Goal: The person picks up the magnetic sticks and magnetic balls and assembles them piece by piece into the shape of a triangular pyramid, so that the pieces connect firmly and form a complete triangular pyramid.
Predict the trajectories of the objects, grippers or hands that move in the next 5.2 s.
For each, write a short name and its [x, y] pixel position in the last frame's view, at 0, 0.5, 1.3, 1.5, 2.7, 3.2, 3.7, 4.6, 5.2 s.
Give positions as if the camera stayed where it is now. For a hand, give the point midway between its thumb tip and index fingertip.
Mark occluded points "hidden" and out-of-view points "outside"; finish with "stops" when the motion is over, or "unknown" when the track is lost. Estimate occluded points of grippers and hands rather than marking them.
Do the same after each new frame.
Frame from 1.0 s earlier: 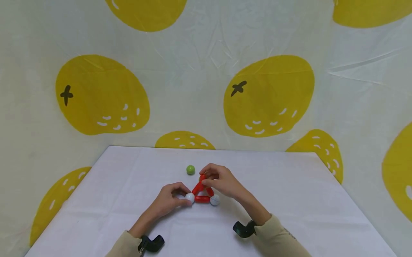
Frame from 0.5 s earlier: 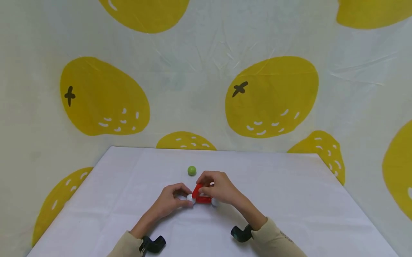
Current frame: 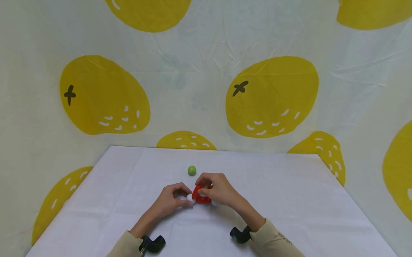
green magnetic ball: [192, 171] [192, 171] [192, 171] [192, 171] [192, 171] [192, 171] [192, 173] [194, 169] [201, 170]
right hand: [201, 190] [202, 189] [201, 188] [201, 188] [205, 167] [197, 169] [196, 173] [197, 170] [204, 171]

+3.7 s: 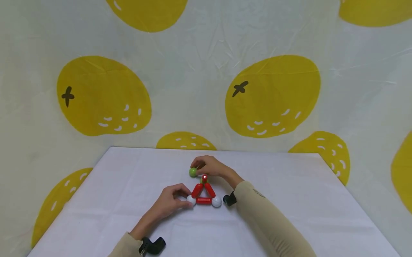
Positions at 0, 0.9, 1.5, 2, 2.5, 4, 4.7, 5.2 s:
green magnetic ball: [193, 172] [195, 168] [202, 168] [205, 175] [204, 177] [201, 181] stops
right hand: [197, 171] [198, 168] [205, 169] [209, 176] [207, 178] [206, 185] stops

